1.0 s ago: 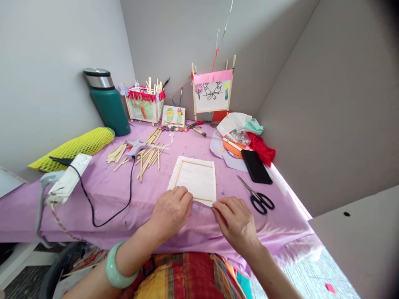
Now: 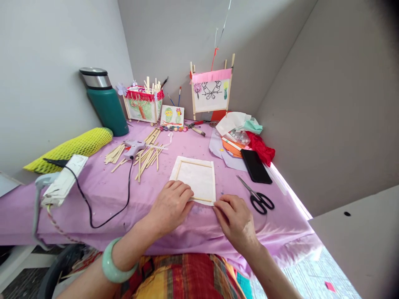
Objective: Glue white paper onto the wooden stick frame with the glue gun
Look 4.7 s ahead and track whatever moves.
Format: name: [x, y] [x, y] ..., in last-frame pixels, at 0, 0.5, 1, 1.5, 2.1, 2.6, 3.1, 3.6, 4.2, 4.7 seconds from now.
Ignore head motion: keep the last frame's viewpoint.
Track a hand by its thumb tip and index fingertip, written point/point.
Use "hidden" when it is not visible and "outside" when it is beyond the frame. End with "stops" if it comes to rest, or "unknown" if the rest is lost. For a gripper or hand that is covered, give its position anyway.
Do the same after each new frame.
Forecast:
left hand: [193, 200]/[192, 199] [193, 200]/[191, 200] [189, 200]/[198, 192] [189, 200]/[206, 189] [191, 199]/[205, 189] [193, 196]/[205, 188] [194, 194]/[203, 185] [193, 193]/[199, 179] [170, 196]/[173, 192] [171, 190]/[172, 193]
right hand: [218, 206]/[215, 205] [218, 206]/[215, 204] [219, 206]/[215, 203] [219, 206]/[215, 204] [219, 203]/[216, 202] [218, 198]/[216, 201] [215, 193]/[215, 193] [201, 196]/[197, 197] [196, 194]/[191, 193] [188, 191]/[191, 192]

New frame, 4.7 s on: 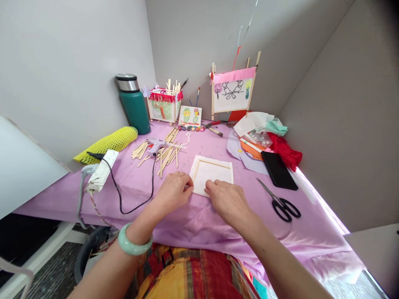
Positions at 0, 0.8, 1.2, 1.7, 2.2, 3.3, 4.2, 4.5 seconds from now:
black-handled scissors: [279, 203] [279, 203] [279, 203] [279, 203] [279, 203] [277, 208] [260, 221] [259, 219]
left hand: [190, 186]/[192, 189] [203, 196]/[206, 198] [208, 201]/[210, 197] [208, 200]/[210, 193] [215, 202]/[218, 199] [230, 197]/[236, 199] stops
right hand: [207, 189]/[209, 190] [207, 188]/[211, 188] [230, 187]/[226, 190] [217, 200]/[213, 196] [222, 202]/[217, 199] [283, 216]/[283, 212] [272, 231]/[260, 216] [271, 229]/[259, 217]

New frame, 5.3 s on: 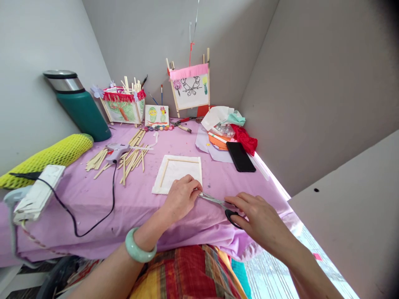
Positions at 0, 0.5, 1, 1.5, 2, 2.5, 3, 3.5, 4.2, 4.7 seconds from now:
black-handled scissors: [224, 206] [221, 205] [219, 205] [219, 203] [233, 189] stops
left hand: [198, 189]/[201, 193] [198, 190]/[202, 193] [198, 190]/[201, 194] [197, 187]/[200, 191] [185, 178]/[187, 178] [149, 187]/[156, 178] [183, 203]/[184, 196] [185, 206]/[183, 194] [187, 206]/[187, 195] [170, 204]/[170, 193]
right hand: [235, 212]/[224, 204] [229, 211]/[220, 203] [227, 212]/[219, 205] [229, 208]/[220, 204] [241, 195]/[236, 187] [206, 198]/[200, 194] [197, 197]/[191, 195] [197, 197]/[191, 194] [195, 200]/[188, 194] [192, 199]/[185, 193]

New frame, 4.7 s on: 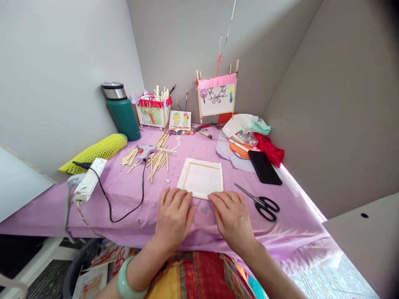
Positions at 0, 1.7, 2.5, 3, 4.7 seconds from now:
white paper with wooden stick frame: [202, 178] [201, 180] [212, 187] stops
right hand: [215, 204]/[208, 197] [216, 201]/[213, 200] [239, 201]/[235, 202] [234, 207]/[229, 202] [233, 206]/[230, 202]

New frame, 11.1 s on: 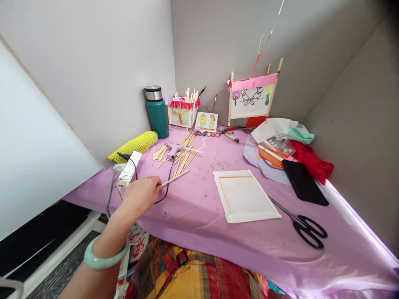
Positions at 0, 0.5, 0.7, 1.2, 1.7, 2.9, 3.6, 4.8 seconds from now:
white paper with wooden stick frame: [243, 194] [243, 194] [243, 194] [244, 195] [233, 187] [227, 191] [224, 185] [224, 185]
thin wooden stick: [175, 178] [189, 142] hidden hidden hidden hidden hidden hidden
left hand: [160, 184]/[158, 188] [180, 157]/[178, 159] [187, 166]/[181, 164] [218, 173]/[219, 174] [204, 178]/[205, 175] [204, 174]/[203, 175] [200, 171]/[197, 169] [181, 152]/[177, 149]

